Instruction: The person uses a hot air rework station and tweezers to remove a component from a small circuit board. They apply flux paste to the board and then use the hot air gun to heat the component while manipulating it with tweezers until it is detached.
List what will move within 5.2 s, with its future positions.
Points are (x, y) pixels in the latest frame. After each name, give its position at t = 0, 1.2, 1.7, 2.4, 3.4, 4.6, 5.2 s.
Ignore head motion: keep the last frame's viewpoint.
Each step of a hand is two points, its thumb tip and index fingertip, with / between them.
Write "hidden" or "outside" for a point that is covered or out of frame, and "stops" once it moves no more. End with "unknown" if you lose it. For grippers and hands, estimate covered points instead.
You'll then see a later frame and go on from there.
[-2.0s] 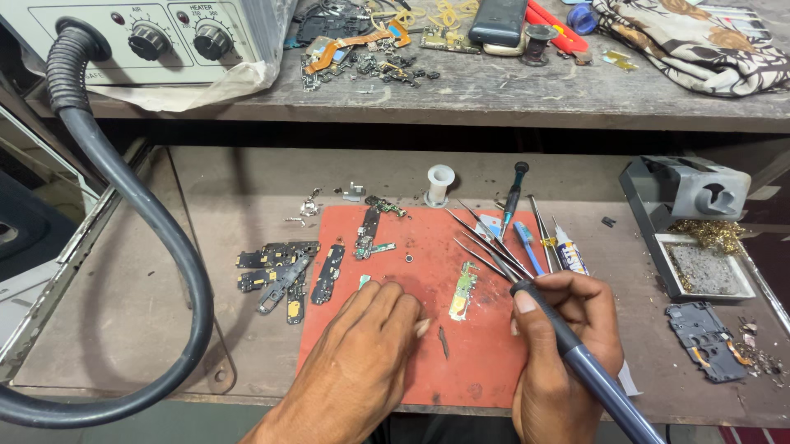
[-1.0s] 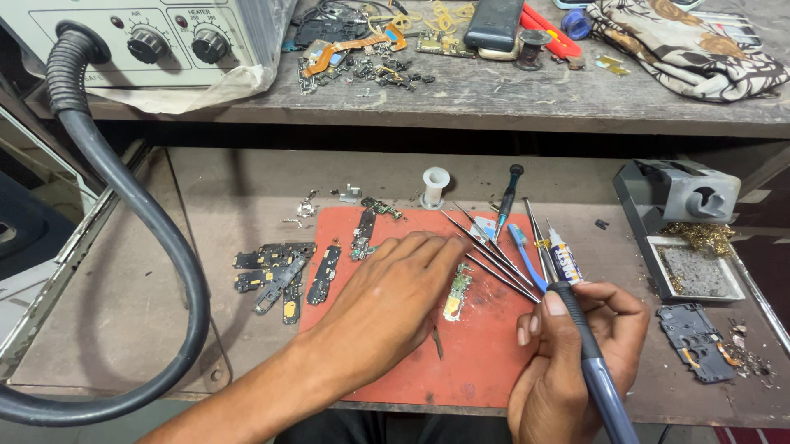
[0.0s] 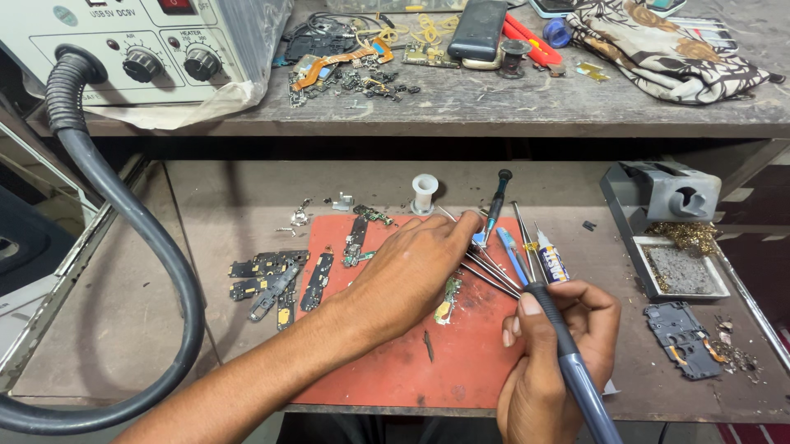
blue-handled soldering iron: (570, 360) (572, 361) (570, 361) (568, 359) (565, 357) (531, 338) (536, 342)
left hand: (440, 261)/(468, 226) (474, 233)/(477, 216) (453, 253)/(472, 235) (458, 260)/(486, 235) (372, 294)/(397, 222) (277, 287)/(257, 236) (335, 293)/(329, 249)
right hand: (528, 300)/(560, 287) (528, 299)/(561, 288) (527, 299)/(558, 288) (523, 300)/(557, 288) (517, 302)/(546, 286) (488, 303)/(494, 292) (488, 300)/(494, 285)

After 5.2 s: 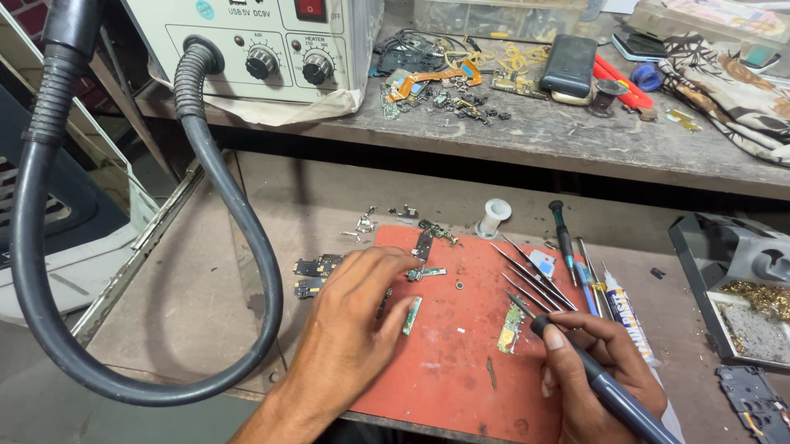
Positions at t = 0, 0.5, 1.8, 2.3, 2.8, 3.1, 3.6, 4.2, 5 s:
blue-handled soldering iron: (601, 382) (595, 383) (600, 406) (619, 408) (627, 408) (625, 408) (645, 399) (629, 401) (608, 386)
left hand: (411, 304)/(413, 262) (434, 322)/(440, 304) (455, 326)/(454, 313) (457, 320)/(449, 321) (472, 324)/(464, 322) (473, 321)/(450, 335) (472, 324)/(469, 316) (455, 314)/(458, 299) (419, 352)/(452, 287)
right hand: (552, 332)/(559, 317) (550, 337)/(555, 322) (531, 348)/(542, 331) (542, 336)/(546, 324) (546, 334)/(546, 322) (542, 339)/(543, 325) (552, 332)/(551, 317) (539, 333)/(537, 313) (538, 335)/(539, 316)

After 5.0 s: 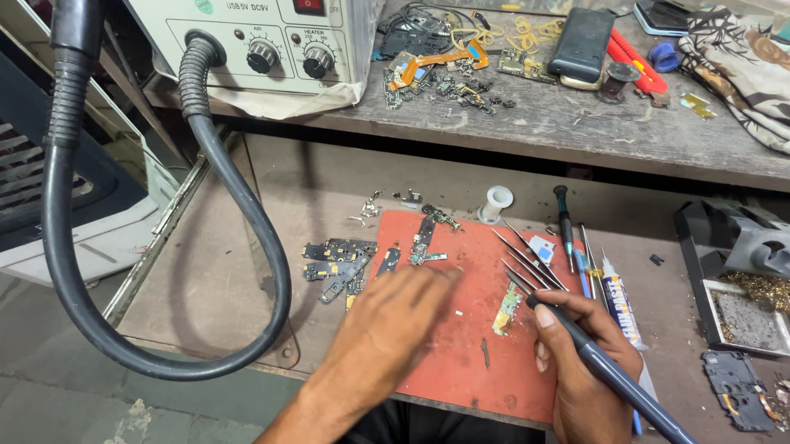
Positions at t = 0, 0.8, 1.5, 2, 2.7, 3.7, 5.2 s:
blue-handled soldering iron: (605, 368) (598, 364) (594, 362) (593, 362) (595, 362) (591, 358) (591, 356)
narrow dark circuit board: hidden hidden (362, 221) (362, 208) (380, 210) stops
black circuit board with gold patch: hidden hidden hidden hidden (364, 253) (392, 250) hidden
left hand: (422, 332)/(455, 272) (353, 274)/(355, 225) (358, 237)/(362, 197) (333, 222)/(335, 199) (354, 267)/(365, 238) (379, 243)/(397, 231) (416, 275)/(420, 209)

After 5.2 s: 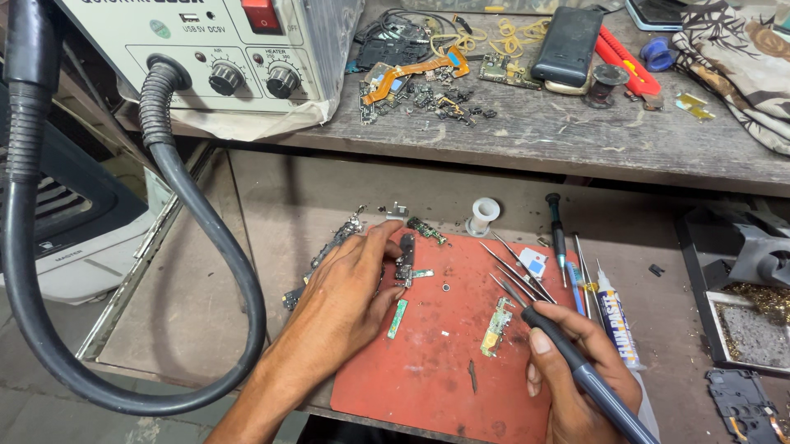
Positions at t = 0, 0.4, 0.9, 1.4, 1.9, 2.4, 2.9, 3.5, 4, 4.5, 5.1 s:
long black circuit board with silver components: (405, 260) (388, 252) (393, 259) (438, 277) (437, 287) (441, 290) (442, 291) (458, 239) (511, 159) stops
left hand: (398, 294)/(399, 225) (370, 262)/(377, 221) (361, 262)/(367, 229) (419, 290)/(422, 263) (426, 318)/(427, 264) (426, 326)/(434, 239) (411, 309)/(467, 237) (449, 281)/(472, 196) (518, 204)/(508, 87) (511, 200)/(503, 94) (513, 200)/(510, 103)

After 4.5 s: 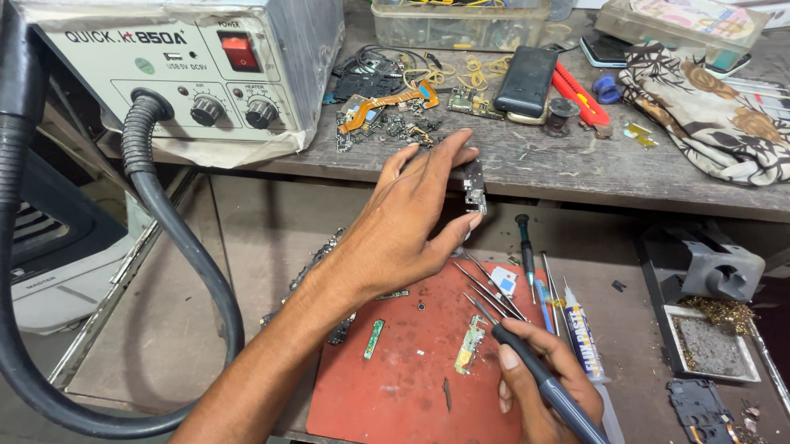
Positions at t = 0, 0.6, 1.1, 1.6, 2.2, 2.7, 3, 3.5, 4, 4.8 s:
long black circuit board with silver components: (474, 187) (475, 185) (473, 189) (467, 190) (465, 192) (467, 191) (466, 185) (465, 183) (463, 186) (458, 186)
left hand: (476, 222)/(464, 127) (478, 222)/(471, 135) (477, 218)/(477, 172) (469, 223)/(475, 174) (466, 221)/(476, 173) (445, 219)/(474, 174) (455, 216)/(472, 179) (455, 216)/(468, 180) (454, 221)/(465, 183) (453, 228)/(460, 191)
right hand: (504, 352)/(507, 325) (507, 351)/(513, 325) (507, 350)/(511, 324) (507, 350)/(510, 325) (510, 348)/(513, 325) (510, 350)/(513, 325) (507, 348)/(512, 322) (509, 348)/(512, 323) (506, 348)/(512, 321) (529, 344)/(528, 314)

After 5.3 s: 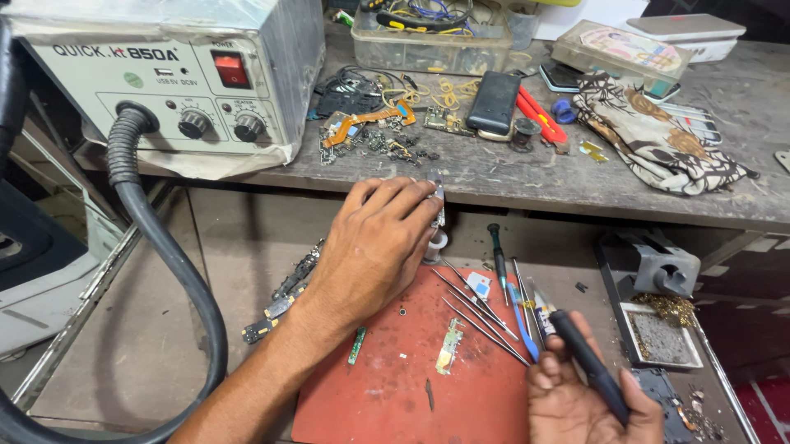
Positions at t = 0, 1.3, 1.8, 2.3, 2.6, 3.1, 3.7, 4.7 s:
blue-handled soldering iron: (599, 376) (614, 363) (599, 357) stops
long black circuit board with silver components: (437, 201) (440, 196) (441, 196) (441, 198) (438, 197) (412, 198) (291, 243) (218, 265)
left hand: (433, 240)/(439, 200) (435, 238)/(439, 203) (430, 234)/(442, 204) (434, 234)/(443, 208) (426, 237)/(437, 205) (395, 243)/(405, 203) (285, 275)/(281, 252) (204, 292)/(200, 273)
right hand: (629, 380)/(571, 323) (627, 350)/(578, 314) (647, 341)/(602, 313) (515, 256)/(491, 228) (487, 236)/(462, 221) (415, 241)/(407, 229) (297, 264)/(286, 250) (218, 287)/(205, 296)

